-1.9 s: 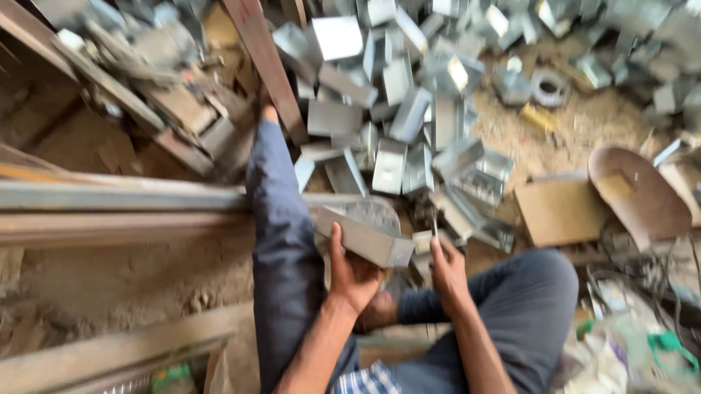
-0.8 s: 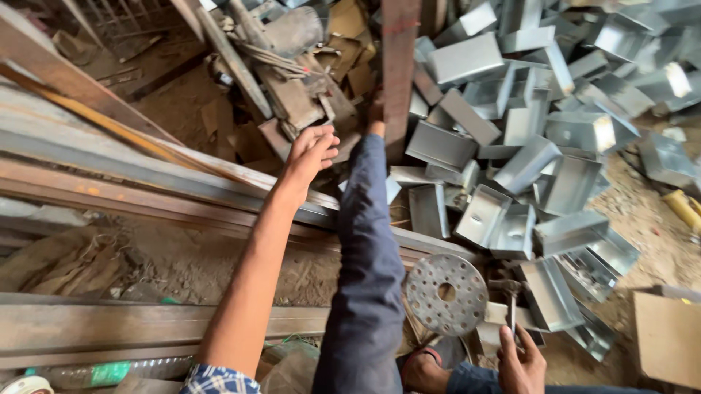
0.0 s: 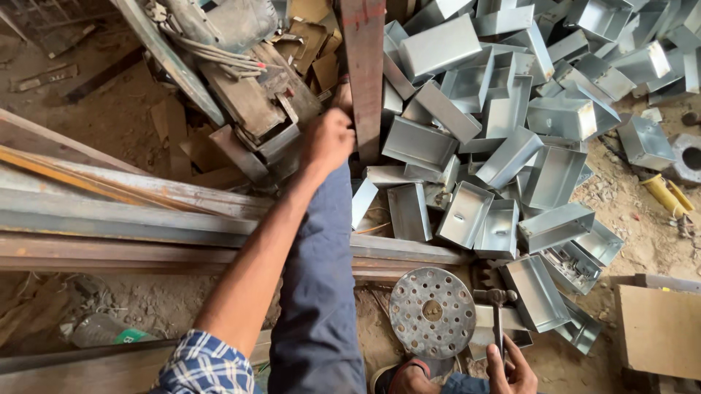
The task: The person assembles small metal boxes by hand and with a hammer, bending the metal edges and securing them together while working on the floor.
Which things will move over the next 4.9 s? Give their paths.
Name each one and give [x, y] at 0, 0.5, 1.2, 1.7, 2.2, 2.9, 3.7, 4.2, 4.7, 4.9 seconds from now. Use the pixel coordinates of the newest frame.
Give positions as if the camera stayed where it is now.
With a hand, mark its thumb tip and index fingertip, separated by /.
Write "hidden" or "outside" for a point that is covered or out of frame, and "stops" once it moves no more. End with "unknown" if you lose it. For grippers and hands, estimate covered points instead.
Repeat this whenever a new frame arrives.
hammer: [497, 321] [505, 315] [502, 315] [493, 308] [516, 328] [504, 331] [497, 300] [560, 267] [429, 283] [418, 263]
open rectangular metal box: [363, 201] [373, 192] [385, 181] [412, 181] [448, 277] [427, 342] outside stops
left hand: [349, 130]/[345, 122] [389, 185]/[384, 177] [390, 183]/[383, 176] [418, 164]/[405, 167] [449, 250]/[446, 240] [468, 339]/[457, 322] outside outside [397, 177]/[408, 184] [351, 164]/[369, 175]
right hand: [490, 348]/[500, 334] [504, 336]/[501, 320] [500, 336]/[502, 319] [487, 337]/[491, 325] [508, 352]/[497, 340] [500, 353]/[491, 345] [500, 324]/[503, 313] [541, 290]/[552, 272] [426, 312]/[453, 277] outside

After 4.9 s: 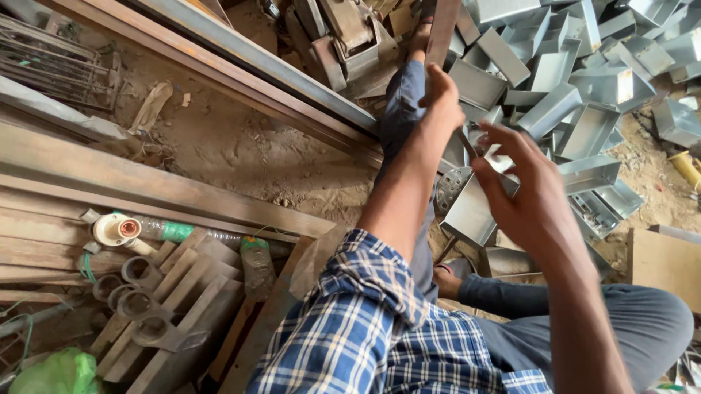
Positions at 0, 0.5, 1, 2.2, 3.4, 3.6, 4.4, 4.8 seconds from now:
hammer: [464, 142] [422, 120] [481, 211] [520, 227] [524, 212] [527, 215] [526, 210] [539, 202]
open rectangular metal box: [474, 210] [474, 210] hidden [457, 198] [465, 203] stops
translucent white plastic bag: [315, 260] [315, 260] [315, 260] [315, 260] [314, 262] [313, 264] [327, 253] [335, 247]
left hand: [431, 44]/[432, 75] [383, 37]/[395, 66] [489, 138]/[495, 163] [444, 186]/[415, 167] [326, 297]/[336, 271] [331, 298]/[337, 273] [314, 251]/[312, 228] [331, 287]/[347, 255]
right hand: [488, 170]/[494, 141] [369, 345]/[366, 335] [499, 208]/[504, 190] [513, 235]/[527, 214] [519, 233]/[534, 211] [520, 233]/[534, 212] [518, 229]/[530, 206] [531, 218]/[543, 201]

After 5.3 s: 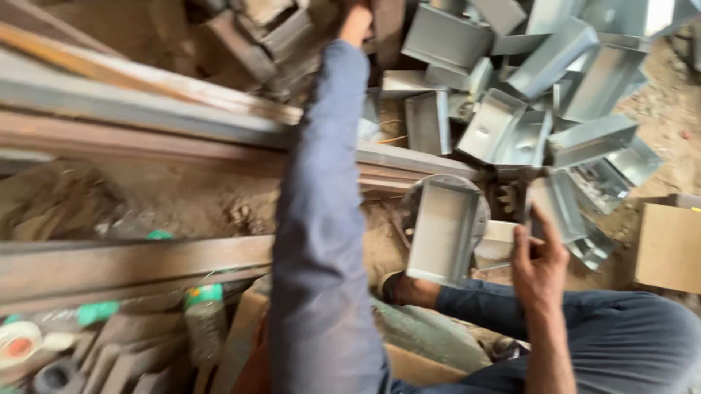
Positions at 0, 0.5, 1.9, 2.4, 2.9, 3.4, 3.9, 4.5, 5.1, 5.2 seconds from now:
hammer: [528, 208] [506, 186] [477, 251] [476, 256] stops
open rectangular metal box: [442, 232] [442, 232] [439, 211] stops
left hand: [307, 264]/[313, 231] [358, 80]/[355, 55] [424, 209]/[381, 191] [415, 212]/[387, 189] [418, 216]/[390, 194] stops
right hand: [515, 228]/[531, 202] [501, 207]/[515, 183] [469, 274]/[477, 255] [462, 271]/[459, 269] [464, 271]/[461, 267] [465, 273]/[460, 266] [463, 268]/[461, 278] stops

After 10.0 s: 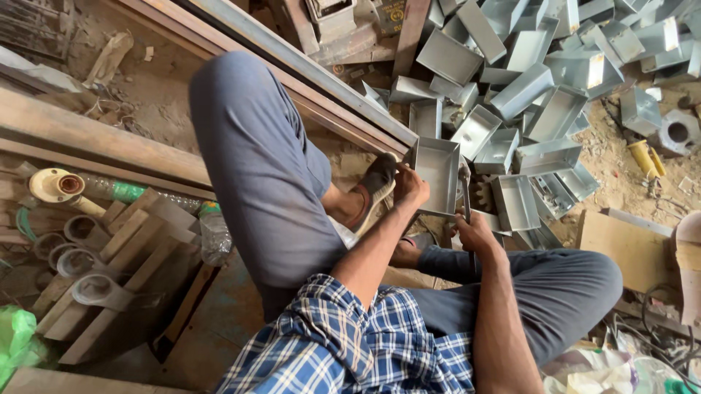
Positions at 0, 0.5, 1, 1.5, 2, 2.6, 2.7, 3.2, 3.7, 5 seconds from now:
hammer: [466, 200] [467, 195] [468, 194] [481, 184] [471, 173] [468, 174] [467, 174] [464, 174] [465, 178] [477, 198]
translucent white plastic bag: [343, 234] [343, 234] hidden hidden hidden [313, 229] [315, 233] [297, 238] hidden hidden
left hand: [421, 179]/[398, 165] [425, 176]/[403, 164] [426, 178]/[403, 164] [430, 171]/[393, 150] [279, 162]/[275, 137] [309, 274]/[288, 226] [307, 277]/[281, 226] [281, 288]/[272, 244] [251, 265]/[233, 212] [413, 157]/[410, 162]
right hand: [455, 215]/[452, 221] [457, 211]/[453, 216] [459, 216]/[453, 218] [456, 186]/[458, 194] [447, 188]/[454, 194] [466, 188]/[468, 189] [461, 186]/[467, 181] [448, 183]/[455, 193] [451, 186]/[454, 202] [477, 216]/[477, 225]

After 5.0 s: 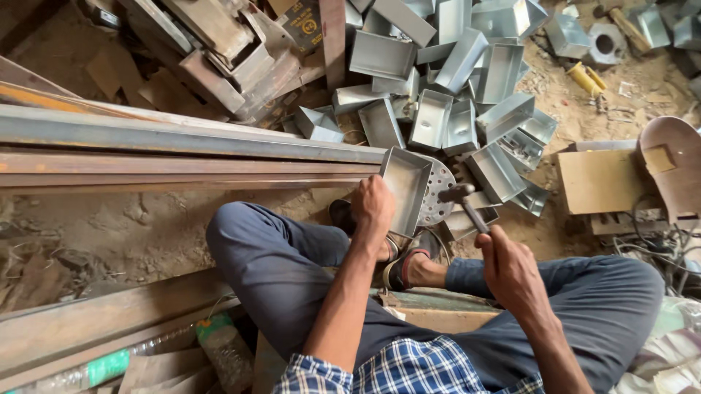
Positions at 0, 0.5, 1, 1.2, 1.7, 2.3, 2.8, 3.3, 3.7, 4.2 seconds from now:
hammer: [473, 216] [450, 223] [451, 221] [477, 216] [462, 240] [464, 216] [478, 220] [506, 206] [510, 190] [530, 180]
open rectangular metal box: [404, 190] [404, 184] [402, 182] [390, 183] [405, 219] [413, 241] [429, 258] [436, 250] [434, 214] [428, 197]
left hand: [381, 184]/[379, 187] [378, 172]/[374, 173] [376, 175]/[363, 158] [372, 180]/[355, 161] [392, 214]/[373, 215] [313, 224]/[316, 225] [309, 229]/[295, 230] [353, 235]/[334, 218] [449, 269]/[405, 202] [452, 227]/[394, 176]
right hand: [483, 236]/[486, 243] [462, 246]/[473, 246] [462, 243]/[468, 243] [476, 240]/[472, 243] [441, 286]/[440, 252] [440, 253]/[452, 254] [447, 263]/[458, 261] [467, 246]/[477, 242] [469, 212]/[495, 208] [506, 211]/[501, 215]

